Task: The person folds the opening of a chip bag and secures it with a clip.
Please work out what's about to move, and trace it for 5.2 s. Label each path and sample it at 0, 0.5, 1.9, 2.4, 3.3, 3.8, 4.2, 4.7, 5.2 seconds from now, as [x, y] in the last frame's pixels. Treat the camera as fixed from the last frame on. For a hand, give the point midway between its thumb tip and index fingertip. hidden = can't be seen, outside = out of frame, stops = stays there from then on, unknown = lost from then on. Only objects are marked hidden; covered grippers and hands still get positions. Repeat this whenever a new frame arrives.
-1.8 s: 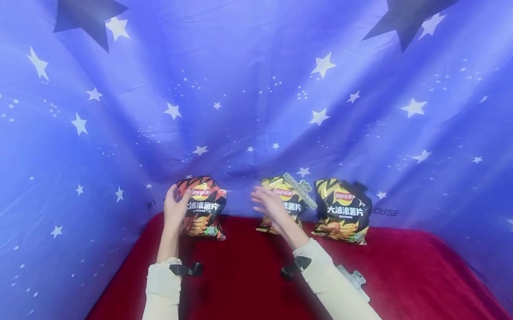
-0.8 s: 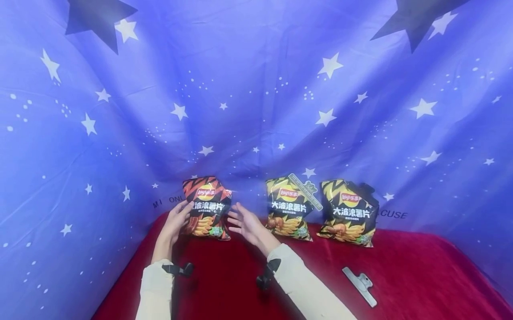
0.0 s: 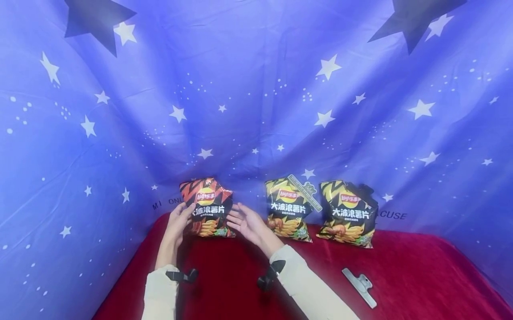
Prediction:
red and black chip bag: [208, 208] [218, 198] [284, 223] [283, 225] [277, 231] stops
left hand: [198, 204] [209, 194] [278, 214] [276, 216] [270, 220] [265, 212] [276, 200] [291, 205] [283, 203]
right hand: [242, 205] [258, 195] [320, 222] [318, 225] [310, 231] [312, 232] [311, 231] [310, 231] [306, 224]

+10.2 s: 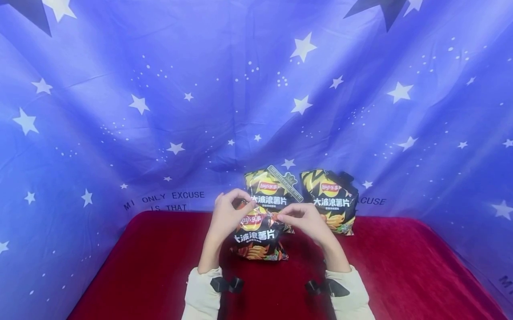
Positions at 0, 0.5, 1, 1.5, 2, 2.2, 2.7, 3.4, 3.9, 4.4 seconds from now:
right hand: [284, 218] [284, 218] [283, 220] [283, 221] [284, 221] [284, 221] [283, 221] [283, 222] [284, 220] [311, 206]

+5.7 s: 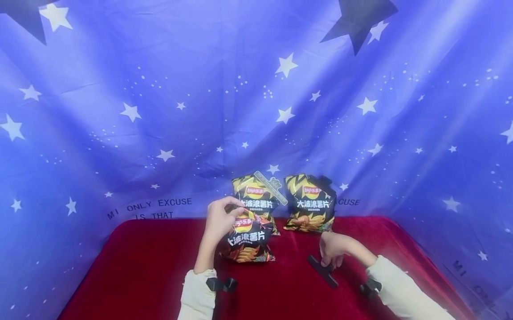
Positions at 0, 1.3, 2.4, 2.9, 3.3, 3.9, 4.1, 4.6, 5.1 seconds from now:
dark metallic bag clip: [324, 270] [283, 206] [277, 201] [272, 200] [271, 201] [264, 206] [263, 207] stops
right hand: [331, 266] [294, 203] [291, 196] [287, 197] [286, 199] [278, 202] [276, 203] stops

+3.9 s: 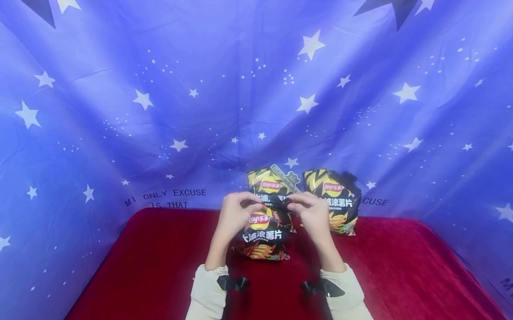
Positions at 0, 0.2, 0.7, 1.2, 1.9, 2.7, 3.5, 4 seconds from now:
right hand: [295, 200] [293, 201] [291, 203] [289, 203] [288, 204] [288, 206] [288, 206] [291, 223]

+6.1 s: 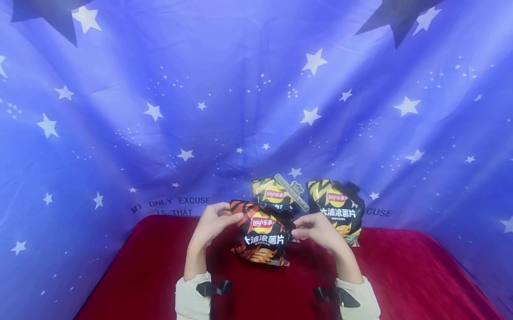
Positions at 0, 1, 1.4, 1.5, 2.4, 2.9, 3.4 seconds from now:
red and black chip bag: [262, 234] [238, 206] [228, 203] [225, 203] [220, 208] [219, 207] hidden
dark metallic bag clip: [278, 213] [254, 185] [244, 183] [242, 183] [235, 189] [233, 188] hidden
left hand: [246, 215] [219, 186] [212, 189] [210, 190] [210, 196] [210, 199] unknown
right hand: [298, 232] [275, 201] [263, 197] [260, 197] [255, 201] [253, 203] unknown

